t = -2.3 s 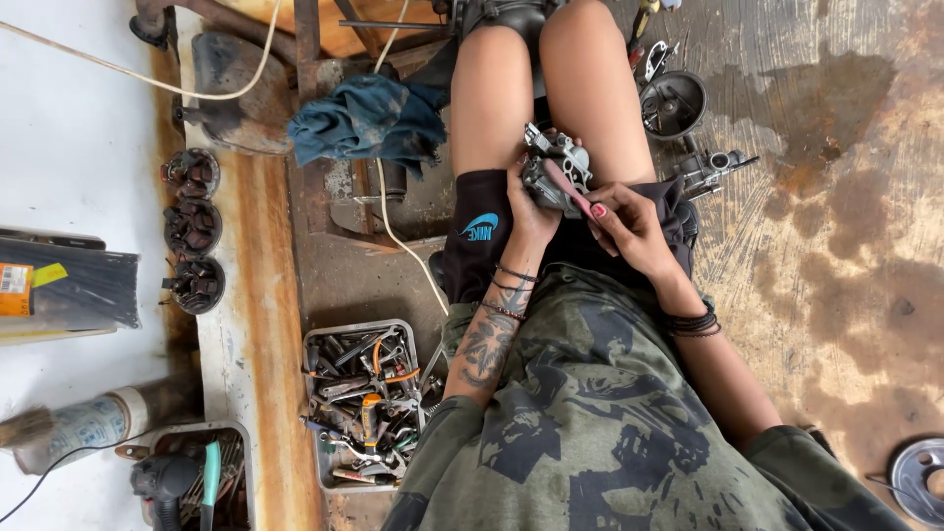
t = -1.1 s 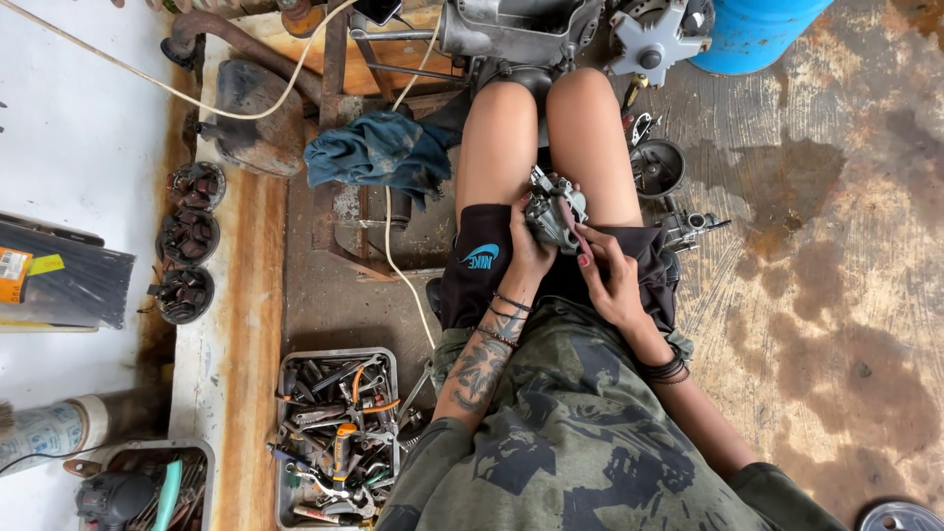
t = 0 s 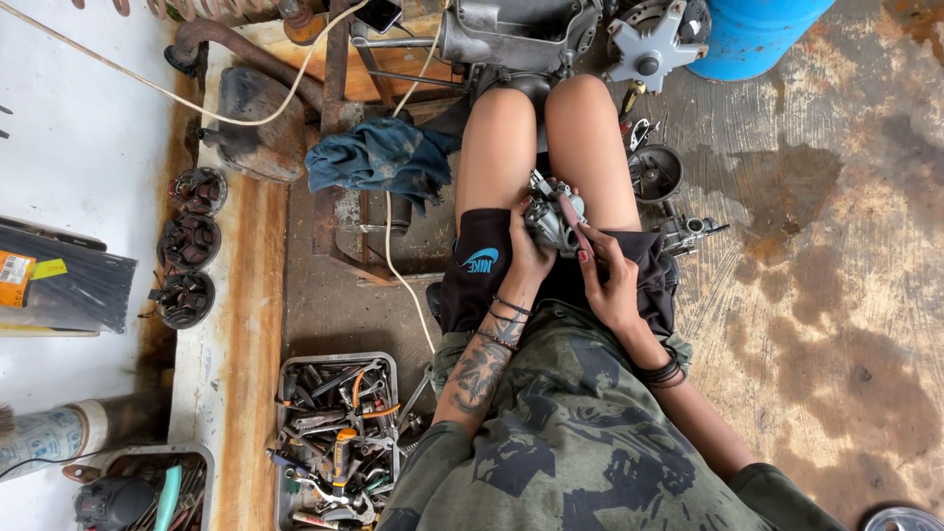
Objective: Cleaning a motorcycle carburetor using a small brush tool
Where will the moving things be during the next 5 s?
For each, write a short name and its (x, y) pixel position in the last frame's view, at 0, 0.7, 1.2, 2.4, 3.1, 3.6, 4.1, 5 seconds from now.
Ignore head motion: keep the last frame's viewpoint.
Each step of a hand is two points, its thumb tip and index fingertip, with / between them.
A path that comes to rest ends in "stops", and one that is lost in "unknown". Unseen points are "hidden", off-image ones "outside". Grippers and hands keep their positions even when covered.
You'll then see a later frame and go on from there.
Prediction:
grey metal carburetor: (553, 215) (553, 215) (553, 215) (549, 218) (552, 199) (506, 67) outside (536, 26)
pink toothbrush: (578, 232) (576, 234) (574, 234) (573, 236) (590, 169) (633, 13) outside outside
left hand: (531, 184)/(548, 183) (534, 182)/(547, 183) (535, 183)/(548, 184) (530, 187)/(541, 195) (524, 162)/(529, 191) (452, 71)/(511, 55) outside (503, 29)/(518, 15)
right hand: (584, 247)/(581, 215) (580, 249)/(576, 219) (581, 251)/(575, 227) (583, 256)/(572, 222) (607, 183)/(593, 157) (660, 17)/(631, 7) outside outside

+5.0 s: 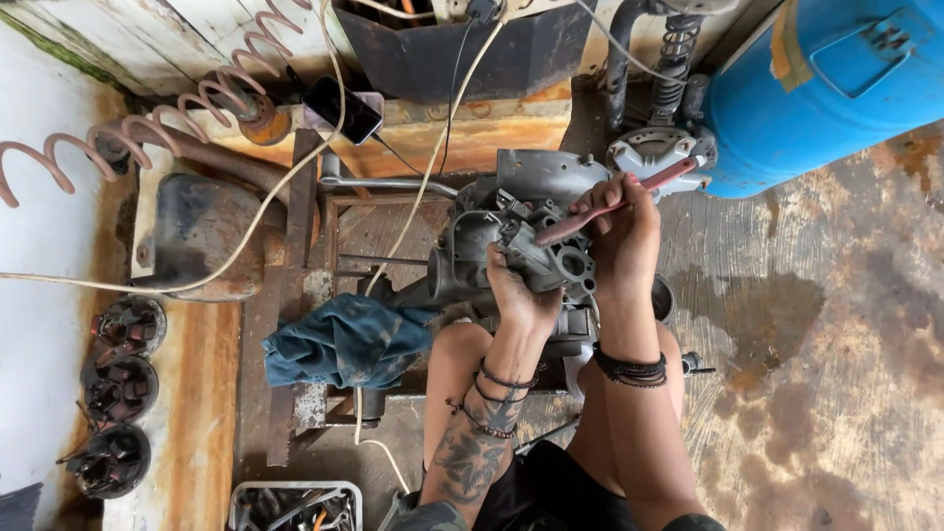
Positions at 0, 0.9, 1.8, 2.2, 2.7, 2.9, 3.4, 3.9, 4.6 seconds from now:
grey metal carburetor: (543, 248) (553, 243) (530, 250) (536, 289) (544, 287) (543, 285) (551, 283) (532, 288) (508, 281)
pink toothbrush: (617, 201) (616, 208) (647, 197) (827, 94) (850, 79) (859, 73) (881, 58) (706, 166) (607, 225)
left hand: (503, 243)/(523, 232) (518, 229)/(513, 207) (496, 236)/(521, 201) (497, 249)/(546, 212) (504, 241)/(553, 205) (506, 246)/(555, 210) (512, 242)/(568, 208) (491, 263)/(566, 223) (424, 255)/(475, 223)
right hand: (629, 179)/(614, 203) (641, 195)/(611, 203) (672, 179)/(634, 197) (840, 84)/(812, 97) unknown

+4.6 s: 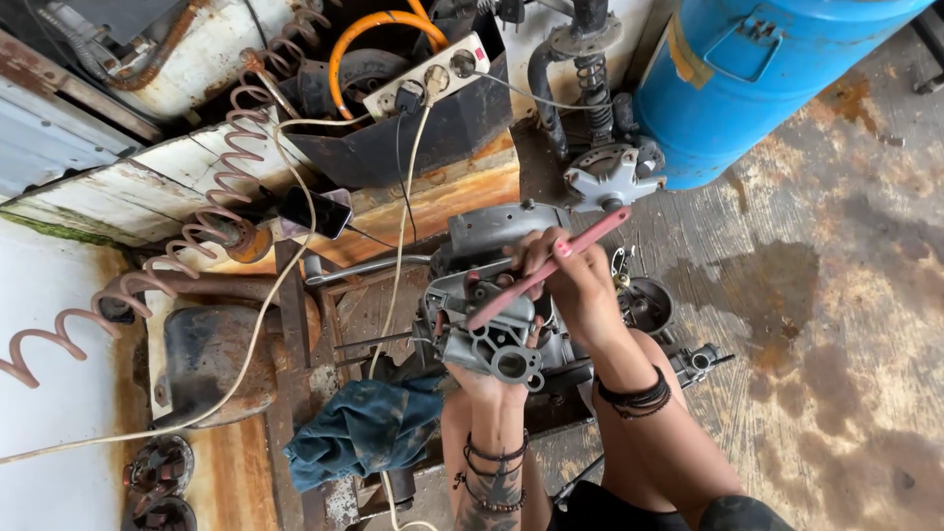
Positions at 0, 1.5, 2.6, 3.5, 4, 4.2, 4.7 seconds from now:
grey metal carburetor: (491, 333) (488, 334) (495, 335) (516, 328) (510, 333) (511, 332) (522, 328)
pink toothbrush: (549, 267) (538, 290) (533, 282) (564, 258) (568, 258) (571, 259) (556, 276)
left hand: (408, 330)/(446, 289) (412, 347)/(445, 308) (431, 325)/(459, 291) (420, 342)/(442, 308) (460, 321)/(483, 281) (465, 321)/(487, 281) (474, 311)/(494, 274)
right hand: (564, 242)/(537, 271) (536, 253)/(527, 296) (531, 252)/(494, 258) (564, 232)/(536, 239) (573, 228)/(556, 268) (579, 232)/(556, 272) (562, 251)/(541, 287)

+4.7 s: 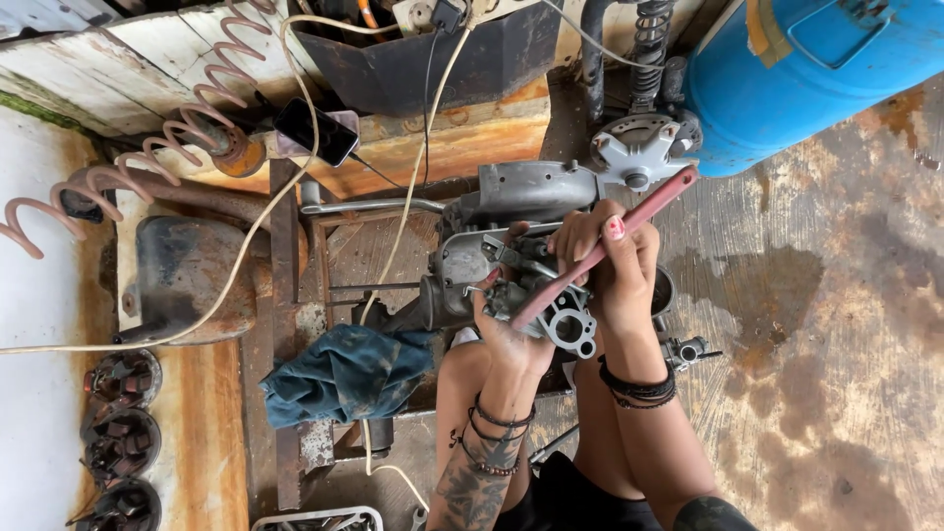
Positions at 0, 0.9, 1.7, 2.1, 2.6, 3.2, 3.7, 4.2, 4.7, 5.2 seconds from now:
grey metal carburetor: (543, 295) (539, 297) (546, 301) (540, 302) (545, 304) (531, 295) (531, 302) (529, 305) (543, 305) (563, 312)
pink toothbrush: (605, 246) (636, 221) (615, 241) (618, 252) (638, 249) (629, 234) (632, 229) (633, 238) (654, 234) (650, 243)
left hand: (495, 268)/(521, 231) (491, 271)/(525, 231) (484, 270)/(531, 227) (486, 274)/(527, 228) (490, 276)/(529, 229) (489, 271)/(527, 229) (493, 270)/(530, 233) (498, 268)/(534, 235) (504, 266)/(539, 235) (513, 265)/(548, 238)
right hand: (620, 220)/(583, 256) (659, 194)/(616, 224) (635, 217)/(592, 256) (629, 221)/(595, 270) (640, 215)/(619, 279) (640, 192)/(616, 251) (644, 185)/(620, 241) (640, 202)/(614, 253) (675, 196)/(640, 239) (683, 210)/(638, 251)

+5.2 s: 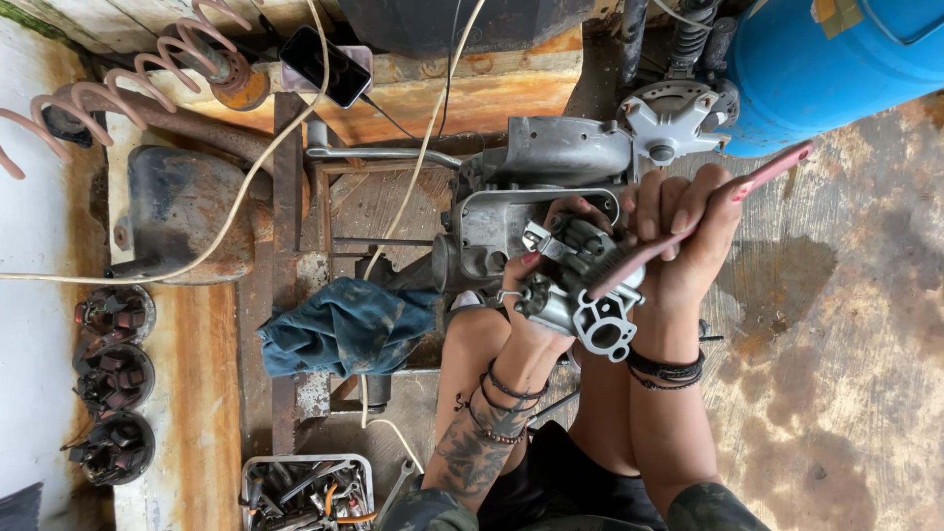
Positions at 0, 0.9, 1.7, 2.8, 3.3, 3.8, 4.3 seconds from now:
grey metal carburetor: (581, 286) (569, 287) (566, 285) (555, 416) (554, 467) (563, 451) (572, 447)
pink toothbrush: (699, 221) (705, 219) (698, 228) (654, 416) outside outside outside
left hand: (534, 231)/(574, 206) (545, 223)/(583, 202) (546, 219)/(581, 202) (520, 365)/(549, 367) (494, 431)/(567, 419) (515, 421)/(574, 407) (540, 427)/(577, 397)
right hand: (745, 188)/(683, 229) (756, 186)/(686, 229) (752, 185)/(679, 252) (678, 424)/(651, 416) outside outside outside/(612, 529)

